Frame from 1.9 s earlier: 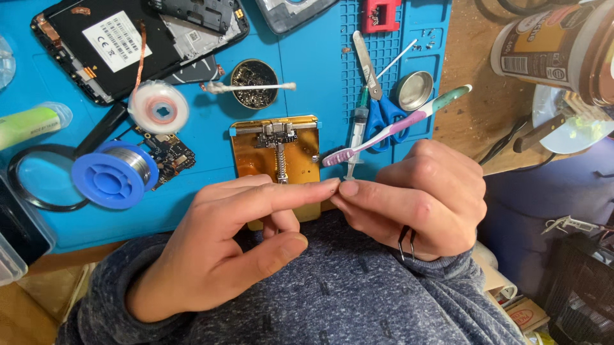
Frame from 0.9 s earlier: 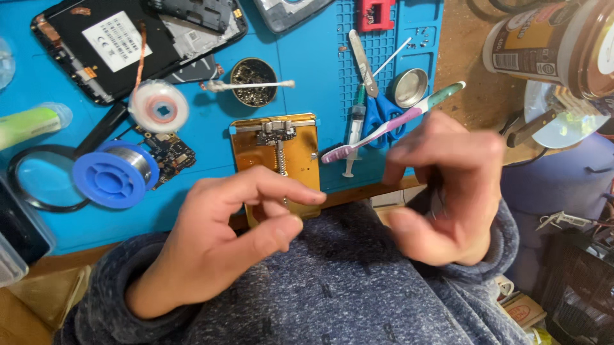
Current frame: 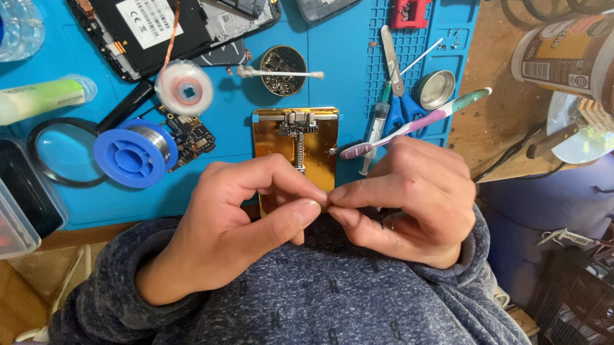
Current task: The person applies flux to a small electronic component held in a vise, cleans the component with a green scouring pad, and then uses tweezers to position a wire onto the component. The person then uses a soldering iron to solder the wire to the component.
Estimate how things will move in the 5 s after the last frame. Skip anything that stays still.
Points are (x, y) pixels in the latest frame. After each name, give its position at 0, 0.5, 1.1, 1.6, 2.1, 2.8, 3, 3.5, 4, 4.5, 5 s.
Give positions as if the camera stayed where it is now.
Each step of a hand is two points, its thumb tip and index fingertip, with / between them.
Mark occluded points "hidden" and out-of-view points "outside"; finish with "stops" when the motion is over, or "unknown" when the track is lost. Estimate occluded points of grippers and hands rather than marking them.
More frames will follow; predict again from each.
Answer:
black curved tweezers: (386, 217) (385, 220) (386, 211) (439, 202) (404, 181) (380, 163) (377, 164) (372, 164) (398, 160) (376, 153) (368, 155)
tiny electronic component: hidden hidden hidden hidden hidden hidden hidden hidden (405, 221) (410, 220) (392, 213)
left hand: (312, 204)/(321, 203) (298, 221)/(331, 196) (300, 224)/(328, 202) (319, 248)/(356, 228) (372, 244)/(366, 229) (366, 201)/(367, 188) (366, 208)/(368, 191) (371, 233)/(380, 214) (364, 219)/(351, 206) (385, 176)/(343, 187) (389, 231)/(385, 201)
right hand: (336, 212)/(337, 193) (340, 207)/(340, 186) (342, 198)/(341, 191) (378, 246)/(384, 222) (395, 245)/(390, 222) (372, 210)/(362, 197) (374, 213)/(362, 200) (386, 231)/(356, 203) (415, 225)/(372, 190) (419, 225)/(361, 99) (405, 206)/(358, 83)

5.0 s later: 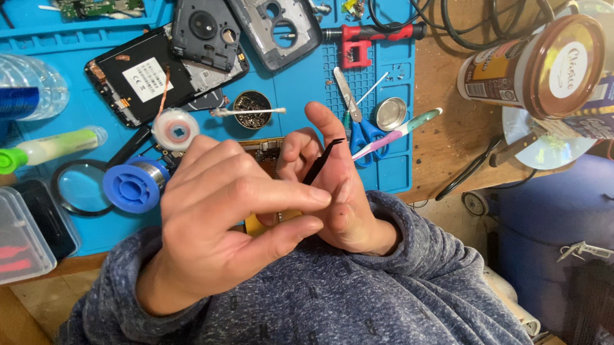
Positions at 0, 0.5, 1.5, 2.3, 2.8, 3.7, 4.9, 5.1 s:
black curved tweezers: (317, 166) (316, 169) (316, 171) (410, 162) (363, 203) (344, 201) (346, 199) (347, 197)
tiny electronic component: (342, 213) (328, 206) (301, 192) (294, 197) (296, 198) (295, 204) (301, 205) (307, 207)
left hand: (319, 219)/(320, 197) (314, 223)/(319, 205) (256, 208)/(307, 198) (234, 208)/(297, 201) (236, 211)/(296, 199) (240, 217)/(296, 203) (240, 217)/(295, 198) (238, 218)/(294, 195)
right hand: (341, 202)/(309, 110) (330, 214)/(310, 119) (323, 191)/(308, 145) (410, 164)/(407, 149) (369, 211)/(366, 184) (348, 207)/(347, 184) (348, 202)/(348, 183) (350, 200)/(350, 179)

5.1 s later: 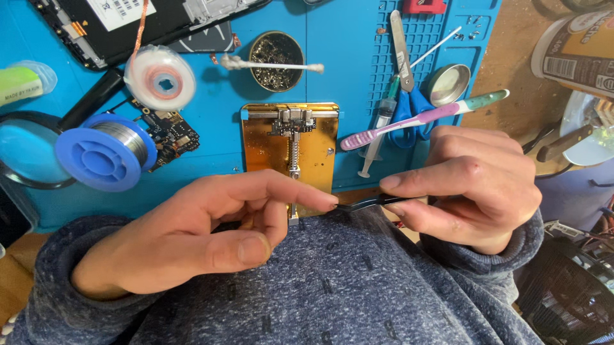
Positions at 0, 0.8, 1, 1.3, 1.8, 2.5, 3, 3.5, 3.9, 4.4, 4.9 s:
black curved tweezers: (389, 199) (369, 128) (364, 128) (358, 129) stops
left hand: (260, 234)/(324, 192) (284, 185)/(285, 171) (287, 159)/(282, 136) (292, 153)/(285, 130) (294, 154)/(287, 129) (294, 158)/(289, 128) (295, 152)/(291, 124) (293, 154)/(290, 124) (293, 148)/(291, 124) (294, 156)/(290, 125) (295, 158)/(289, 125)
right hand: (395, 206)/(394, 176) (365, 132)/(370, 115) (360, 133)/(364, 115) (356, 133)/(359, 116) (353, 134)/(357, 116) (357, 134)/(359, 115) (356, 133)/(357, 115) (355, 139)/(357, 116) stops

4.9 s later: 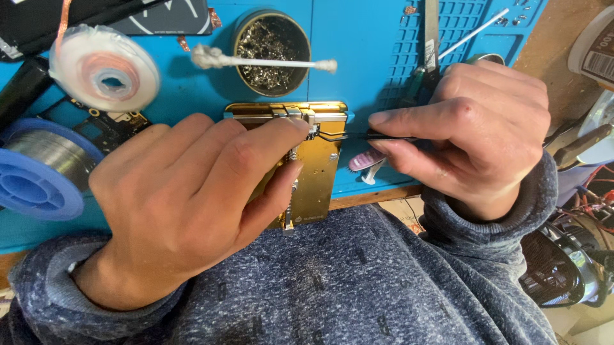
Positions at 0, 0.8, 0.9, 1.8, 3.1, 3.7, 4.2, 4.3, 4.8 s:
black curved tweezers: (377, 136) (376, 137) (376, 137) (376, 136) (442, 252) (363, 330) (296, 264) (294, 272) outside
left hand: (301, 167)/(296, 127) (301, 163)/(297, 125) (301, 165)/(298, 127) (301, 159)/(297, 122) (328, 241)/(328, 215) outside/(347, 306) (291, 273)/(261, 263) (292, 290)/(290, 242) (240, 315)/(255, 324)
right hand: (376, 148)/(376, 115) (374, 148)/(378, 115) (375, 149)/(377, 114) (373, 148)/(376, 115) (451, 260)/(453, 225) outside unknown

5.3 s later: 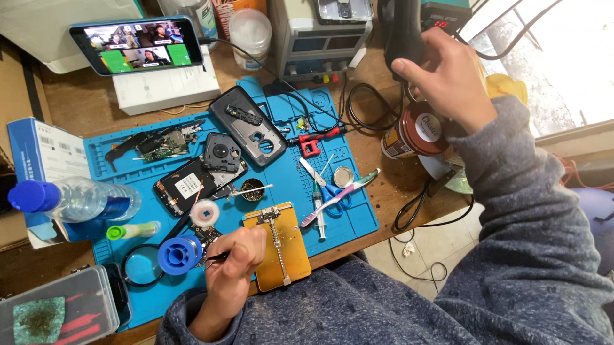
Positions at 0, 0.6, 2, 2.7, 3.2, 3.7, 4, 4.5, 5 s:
black curved tweezers: (219, 257) (210, 236) hidden hidden (276, 176) (262, 191) (244, 211) (245, 239) (240, 244)
hot air gun handpiece: (405, 34) (403, 19) (296, 188) (291, 195) (295, 203) (318, 179) (376, 112) hidden hidden
left hand: (242, 249)/(245, 271) (230, 228)/(268, 212) (255, 197)/(309, 213) (271, 182)/(301, 214) (275, 188)/(305, 214) (253, 172)/(293, 202) (241, 209)/(246, 207) (248, 243)/(251, 228) (249, 242)/(239, 237)
right hand: (393, 63)/(419, 57) (390, 63)/(412, 41) (329, 108)/(335, 97) (337, 136)/(336, 111) (338, 198)/(318, 184) (347, 142)/(312, 148) (418, 90)/(381, 94) (393, 121)/(391, 118) (416, 143)/(411, 152)

